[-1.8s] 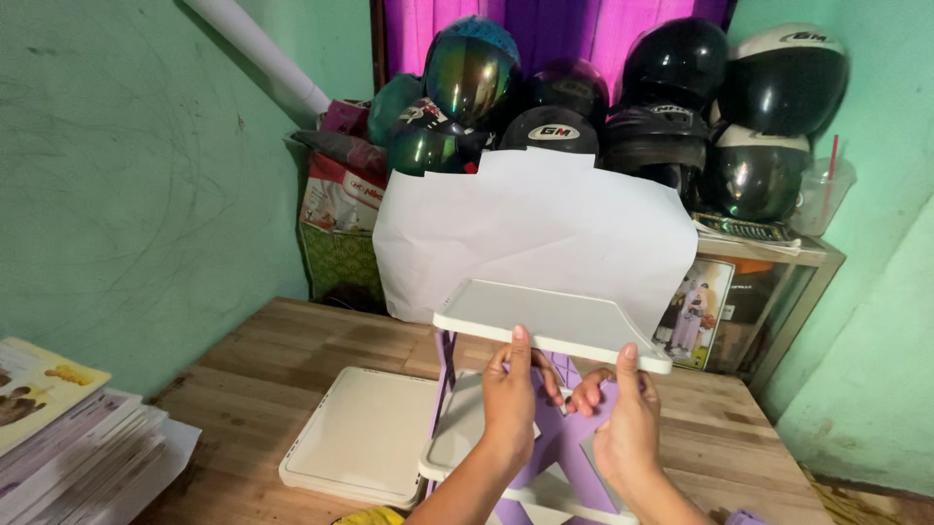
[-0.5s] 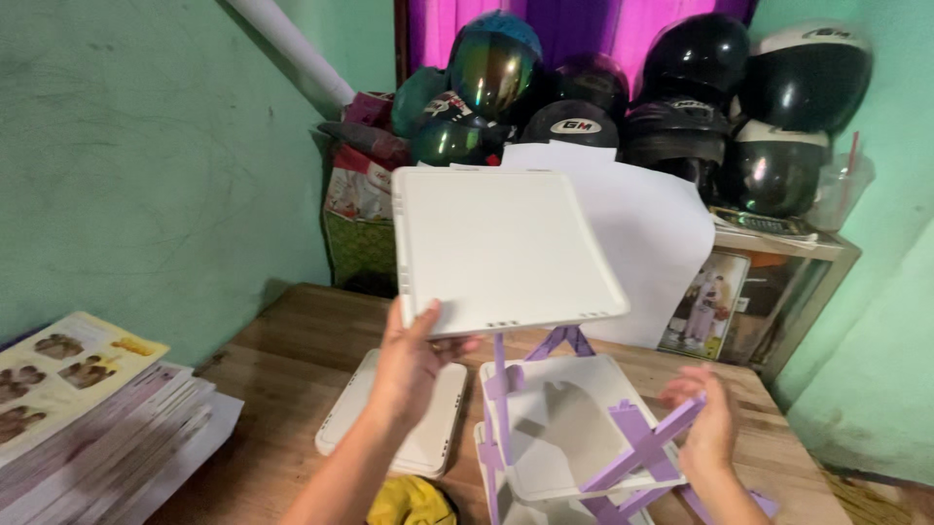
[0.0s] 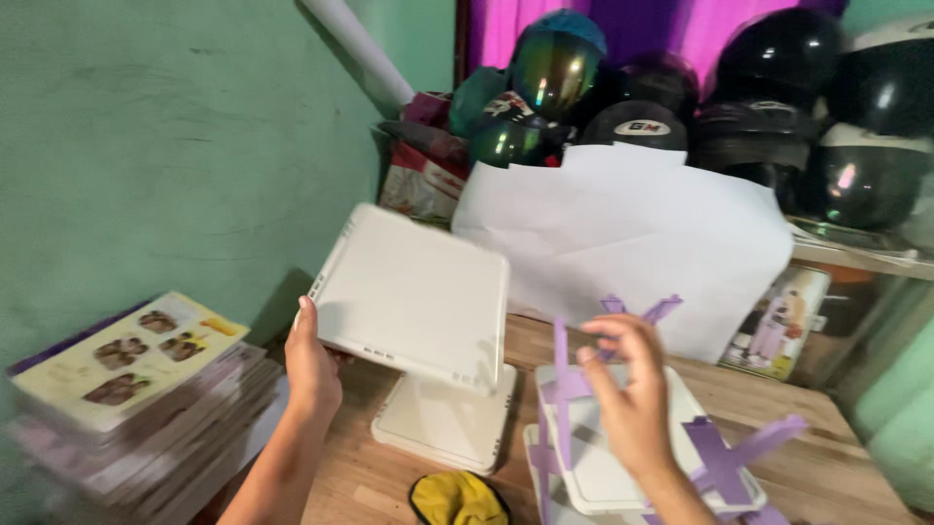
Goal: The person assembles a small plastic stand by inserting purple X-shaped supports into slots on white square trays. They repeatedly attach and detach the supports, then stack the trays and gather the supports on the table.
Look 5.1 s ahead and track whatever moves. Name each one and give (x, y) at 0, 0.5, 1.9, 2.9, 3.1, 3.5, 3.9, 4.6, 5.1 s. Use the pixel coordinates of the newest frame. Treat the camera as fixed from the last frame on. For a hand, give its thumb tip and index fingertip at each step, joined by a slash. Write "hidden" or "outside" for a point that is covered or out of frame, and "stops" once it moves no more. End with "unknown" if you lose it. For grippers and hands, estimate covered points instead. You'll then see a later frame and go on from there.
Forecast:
white square tray: (413, 296) (411, 422) (447, 404) (457, 397) stops
purple X-shaped support: (722, 467) (722, 467) (722, 467) (722, 467) (712, 466) (715, 449) (691, 365) (696, 370) (704, 374)
purple X-shaped support: (563, 385) (563, 385) (563, 385) (563, 385) (563, 385) (569, 382) (573, 363) (577, 350) (573, 352)
purple X-shaped support: (636, 324) (636, 324) (636, 324) (636, 324) (636, 324) (634, 332) (651, 352) (647, 352) (646, 359)
left hand: (304, 299)/(336, 303) (306, 327)/(345, 344) (379, 431)/(375, 420) (624, 449)/(626, 434) (668, 479)/(668, 461) (647, 481)/(648, 471) (631, 396)/(622, 403) (664, 416)/(637, 403) (666, 416)/(640, 398)
right hand: (587, 358)/(592, 333) (499, 427)/(504, 426) (500, 448)/(504, 434) (802, 444)/(803, 427) (729, 500)/(722, 468) (715, 487)/(723, 478) (705, 425)/(716, 422) (700, 426)/(721, 424) (705, 430)/(732, 417)

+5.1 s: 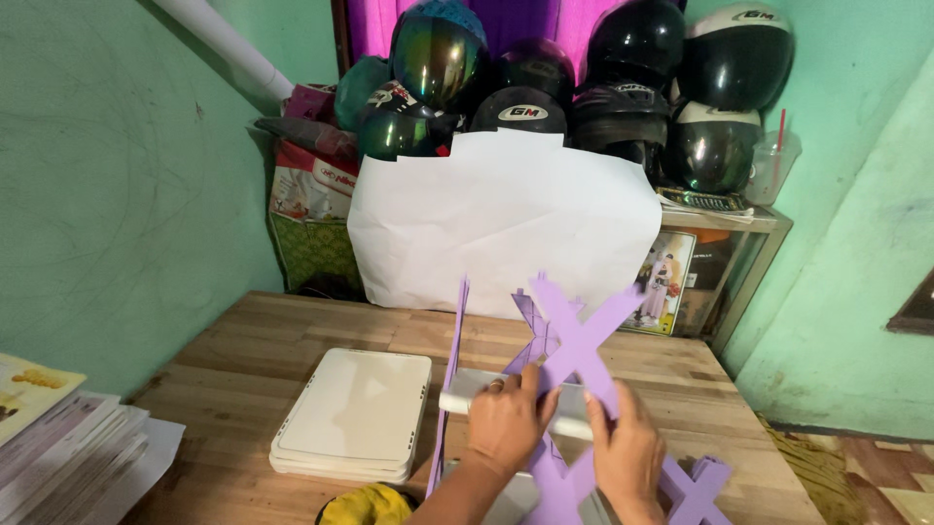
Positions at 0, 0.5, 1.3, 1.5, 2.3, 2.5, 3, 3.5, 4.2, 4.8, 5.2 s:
purple X-shaped support: (578, 346) (593, 332) (640, 340) (630, 350) (710, 474) (712, 502) (707, 502) stops
purple X-shaped support: (455, 343) (456, 336) (459, 360) (463, 348) (463, 348) (463, 348) (463, 348) (463, 348) (460, 359) (523, 403) (523, 412)
purple X-shaped support: (540, 335) (542, 332) (534, 318) (550, 312) (550, 312) (550, 312) (550, 312) (550, 312) (548, 310) (498, 312) (488, 318)
left hand: (555, 391)/(531, 377) (564, 394)/(521, 349) (563, 478)/(551, 444) (529, 457)/(535, 433) (694, 524)/(670, 489) outside/(662, 524) outside/(677, 521) (561, 422)/(560, 401) (476, 391)/(472, 382) (487, 425)/(480, 406) (506, 438)/(488, 410)
right hand: (591, 398)/(614, 380) (597, 385)/(621, 369) (630, 389)/(639, 383) (629, 400)/(633, 395) (729, 517)/(742, 518) outside outside/(747, 508) (610, 439)/(618, 412) (545, 468)/(529, 429) (566, 427)/(566, 416) (537, 462)/(549, 438)

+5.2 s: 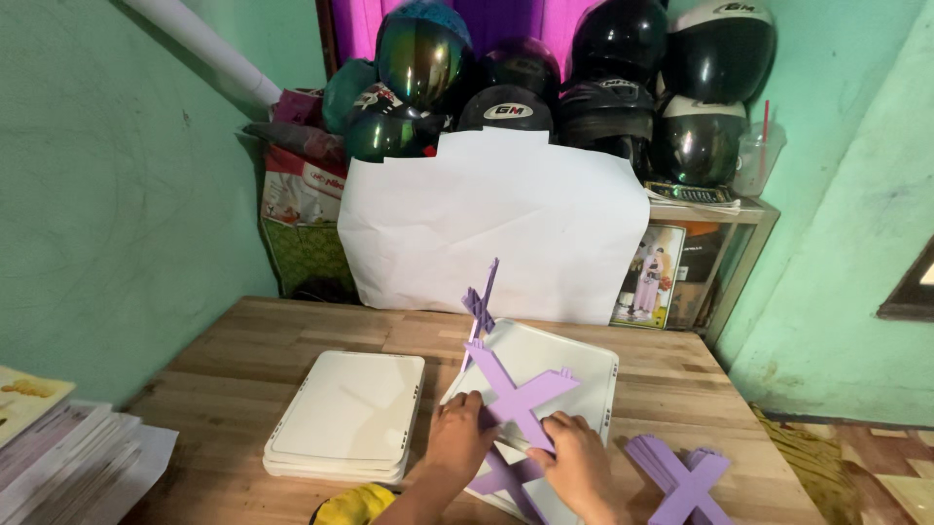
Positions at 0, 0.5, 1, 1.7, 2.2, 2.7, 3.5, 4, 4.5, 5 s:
purple X-shaped support: (515, 403) (542, 329) (537, 322) stops
purple X-shaped support: (480, 311) (452, 320) (448, 320) (448, 319) (450, 322) (448, 323) (445, 321) (446, 321) (448, 322) (450, 314)
left hand: (499, 429)/(480, 401) (520, 381)/(495, 375) (518, 373)/(496, 355) (518, 370)/(495, 368) (522, 366)/(496, 369) (520, 364)/(497, 366) (523, 368)/(501, 346) (522, 367)/(499, 346) (518, 363)/(495, 360) (501, 355)/(488, 367)
right hand: (530, 452)/(541, 428) (566, 385)/(587, 366) (562, 379)/(582, 363) (554, 372)/(574, 367) (553, 372)/(576, 367) (549, 371)/(574, 369) (553, 366)/(578, 346) (549, 369)/(574, 350) (550, 368)/(572, 351) (509, 381)/(531, 364)

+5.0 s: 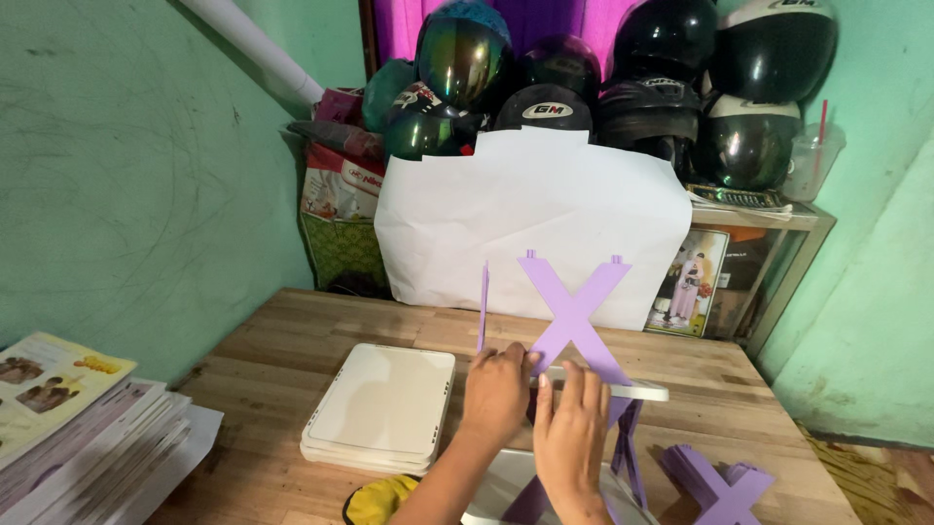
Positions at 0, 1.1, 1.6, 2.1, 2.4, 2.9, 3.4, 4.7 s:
purple X-shaped support: (571, 318) (568, 322) (580, 320) (578, 318) (577, 323) (569, 322) (598, 312) (685, 363)
purple X-shaped support: (483, 314) (478, 321) (478, 322) (476, 326) (477, 326) (479, 331) stops
white and purple plastic stand: (569, 419) (565, 422) (571, 425) (573, 423) (574, 423) (575, 427) (579, 428) (549, 420)
left hand: (534, 355)/(521, 367) (541, 357)/(523, 368) (541, 352)/(526, 367) (559, 357)/(531, 357) (565, 365)/(534, 359) (565, 364)/(533, 364) (585, 383)/(519, 328) (530, 451)/(537, 419)
right hand: (543, 381)/(565, 366) (546, 365)/(546, 381) (548, 372)/(546, 376) (593, 384)/(622, 373) (594, 387)/(612, 382) (601, 375)/(625, 362) (617, 367)/(645, 356) (705, 419)/(716, 423)

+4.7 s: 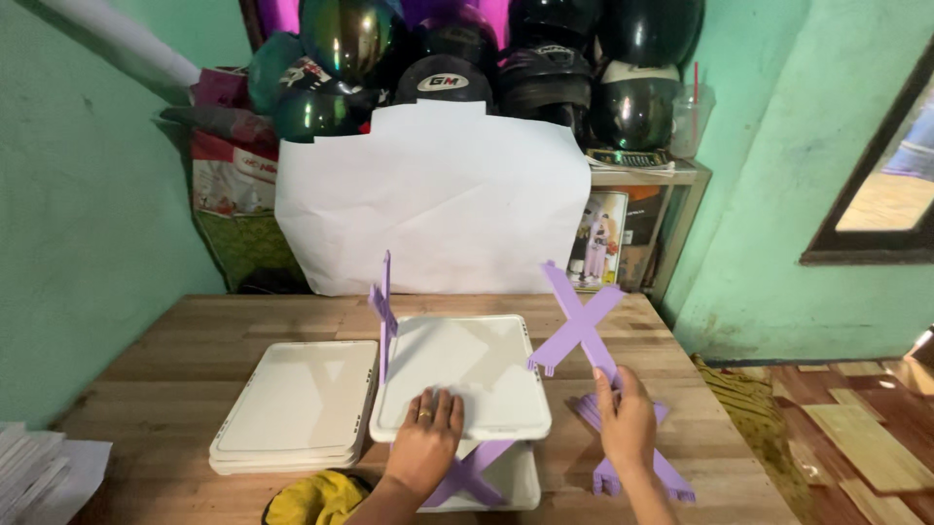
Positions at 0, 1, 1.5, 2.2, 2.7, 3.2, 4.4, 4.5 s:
purple X-shaped support: (581, 322) (633, 430) (631, 443) stops
purple X-shaped support: (384, 312) (384, 312) (384, 312) (384, 312) (381, 321) (441, 374) (445, 302) (444, 300)
white and purple plastic stand: (461, 394) (457, 403) (457, 403) (457, 403) (456, 396) (480, 389) (463, 396) (462, 395)
left hand: (446, 427)/(451, 395) (616, 483)/(594, 455) (623, 499)/(596, 451) (405, 381)/(407, 361) (396, 356)/(379, 328) (443, 403)/(436, 382) (433, 353)/(413, 346) (434, 349)/(411, 341)
right hand: (598, 372)/(609, 374) (661, 472)/(678, 474) (656, 479)/(685, 467) (457, 433)/(462, 401) (441, 460)/(418, 425) (509, 404)/(491, 389) (468, 355)/(490, 341) (467, 351)/(490, 339)

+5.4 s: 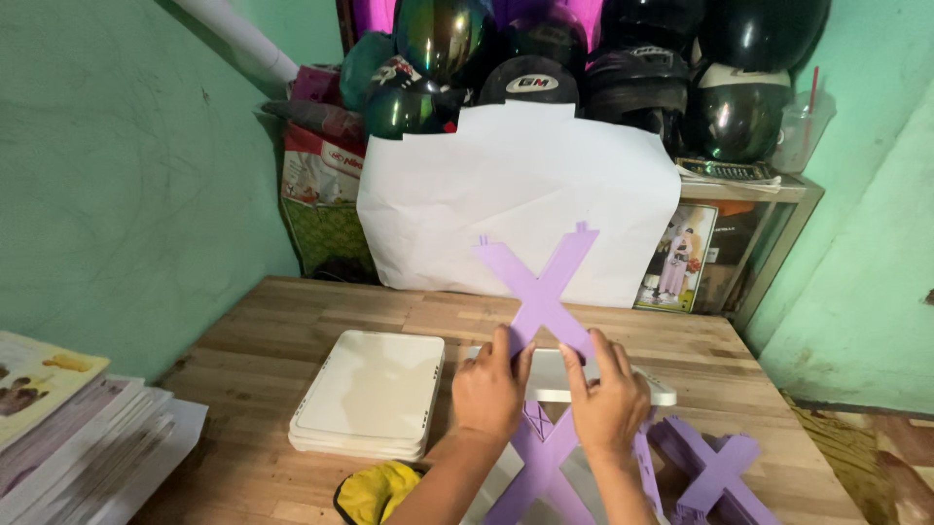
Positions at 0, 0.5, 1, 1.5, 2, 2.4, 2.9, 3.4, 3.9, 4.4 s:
purple X-shaped support: (540, 300) (555, 298) (556, 344) (556, 354) (564, 352) (664, 361) (760, 443) (727, 475) stops
left hand: (533, 346)/(505, 339) (537, 364)/(483, 321) (517, 406)/(492, 403) (524, 408)/(497, 399) (530, 406)/(505, 388) (634, 427)/(600, 400) (732, 495)/(696, 462) (705, 524)/(669, 498) (657, 501)/(646, 487) (473, 449)/(476, 448)
right hand: (564, 349)/(594, 331) (572, 353)/(603, 342) (569, 403)/(604, 391) (569, 406)/(591, 401) (575, 410)/(596, 395) (692, 427)/(713, 414) (796, 507)/(822, 496) outside/(783, 518) (689, 503)/(700, 485) (553, 456)/(544, 447)

